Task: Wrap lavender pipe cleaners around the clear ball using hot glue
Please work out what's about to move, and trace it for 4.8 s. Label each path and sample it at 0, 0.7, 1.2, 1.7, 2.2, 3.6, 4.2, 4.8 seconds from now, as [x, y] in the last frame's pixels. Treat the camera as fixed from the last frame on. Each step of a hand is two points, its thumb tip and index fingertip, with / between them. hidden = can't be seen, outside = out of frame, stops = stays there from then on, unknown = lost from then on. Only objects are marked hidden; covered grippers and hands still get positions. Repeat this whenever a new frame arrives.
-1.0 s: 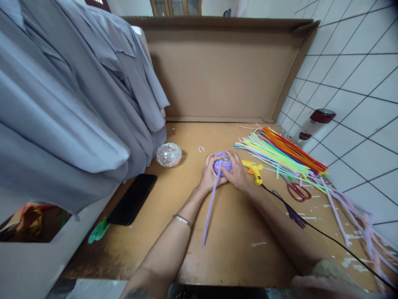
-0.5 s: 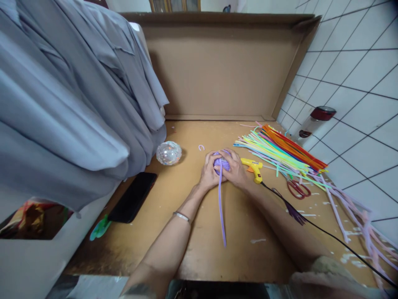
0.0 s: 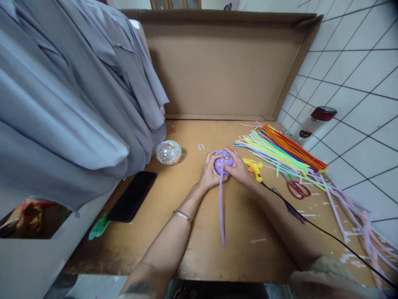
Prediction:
lavender pipe cleaner: [221, 202] [219, 197] [194, 191] [187, 185] [189, 188] [208, 198] [207, 191] [215, 201]
left hand: [227, 176]/[222, 157] [231, 172]/[217, 154] [225, 165]/[213, 152] [222, 167]/[217, 152] [226, 172]/[220, 155] [227, 171]/[220, 156] [228, 173]/[220, 154] [230, 175]/[223, 156]
right hand: [219, 165]/[220, 149] [217, 165]/[224, 147] [229, 152]/[226, 146] [225, 154]/[224, 147] [233, 147]/[223, 152] [217, 168]/[214, 157] [239, 157]/[241, 150] [221, 175]/[217, 167]

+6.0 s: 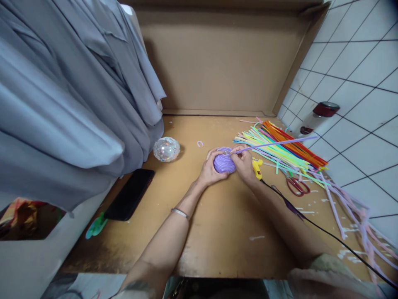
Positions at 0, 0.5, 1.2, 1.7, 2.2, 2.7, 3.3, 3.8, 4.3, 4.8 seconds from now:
lavender pipe cleaner: [274, 144] [279, 153] [268, 151] [261, 178] [252, 193] [246, 198] [238, 200] [241, 198] [238, 202] [242, 195]
yellow hot glue gun: [257, 166] [257, 166] [252, 162] [253, 154] [248, 140] [246, 143] stops
right hand: [231, 154]/[231, 155] [231, 151]/[231, 152] [245, 162]/[259, 165] [253, 160]/[263, 158] [248, 148]/[253, 142] [246, 150]/[249, 145] [242, 151]/[248, 150] [244, 153]/[251, 152] [241, 153]/[249, 155] [242, 154]/[248, 156]

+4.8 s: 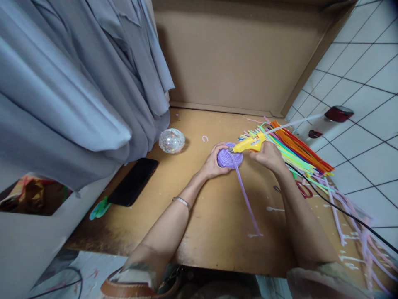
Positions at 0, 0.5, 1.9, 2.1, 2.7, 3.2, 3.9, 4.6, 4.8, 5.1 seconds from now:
lavender pipe cleaner: [244, 193] [245, 193] [249, 192] [248, 194] [255, 190] [287, 141] [285, 141] stops
yellow hot glue gun: [252, 143] [252, 143] [259, 139] [259, 147] [269, 161] stops
right hand: [247, 152]/[254, 155] [247, 151]/[254, 156] [254, 146]/[255, 149] [255, 152]/[259, 158] [230, 159]/[228, 150] [239, 147]/[238, 150] [236, 150]/[236, 152] stops

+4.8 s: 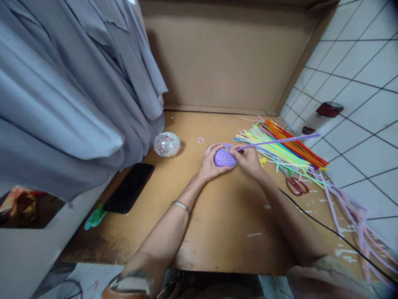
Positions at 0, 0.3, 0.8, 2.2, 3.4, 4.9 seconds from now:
ball wrapped in lavender pipe cleaners: [225, 157] [225, 157] [225, 156] [226, 159] [218, 151] [224, 155]
lavender pipe cleaner: [277, 140] [277, 141] [277, 141] [191, 162] [176, 147] [185, 165]
yellow hot glue gun: [262, 159] [262, 159] [262, 159] [262, 159] hidden [242, 134]
left hand: [232, 169]/[224, 146] [232, 169]/[223, 149] [232, 169]/[223, 150] [235, 169]/[228, 151] [226, 159]/[212, 145] [231, 167]/[220, 147]
right hand: [231, 151]/[230, 154] [230, 151]/[230, 154] [230, 151]/[229, 153] [226, 153]/[221, 153] unknown

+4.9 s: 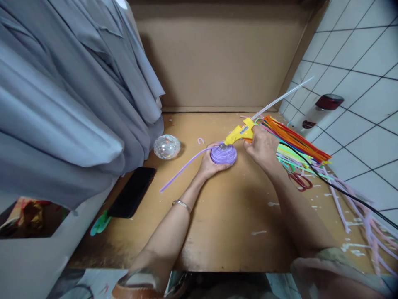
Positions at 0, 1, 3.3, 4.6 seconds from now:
lavender pipe cleaner: [185, 166] [182, 159] [207, 187] [263, 124]
yellow hot glue gun: [241, 132] [239, 133] [271, 159] [271, 159]
right hand: [246, 141]/[248, 136] [246, 142]/[246, 136] [221, 155]/[215, 157] [229, 150]/[232, 151]

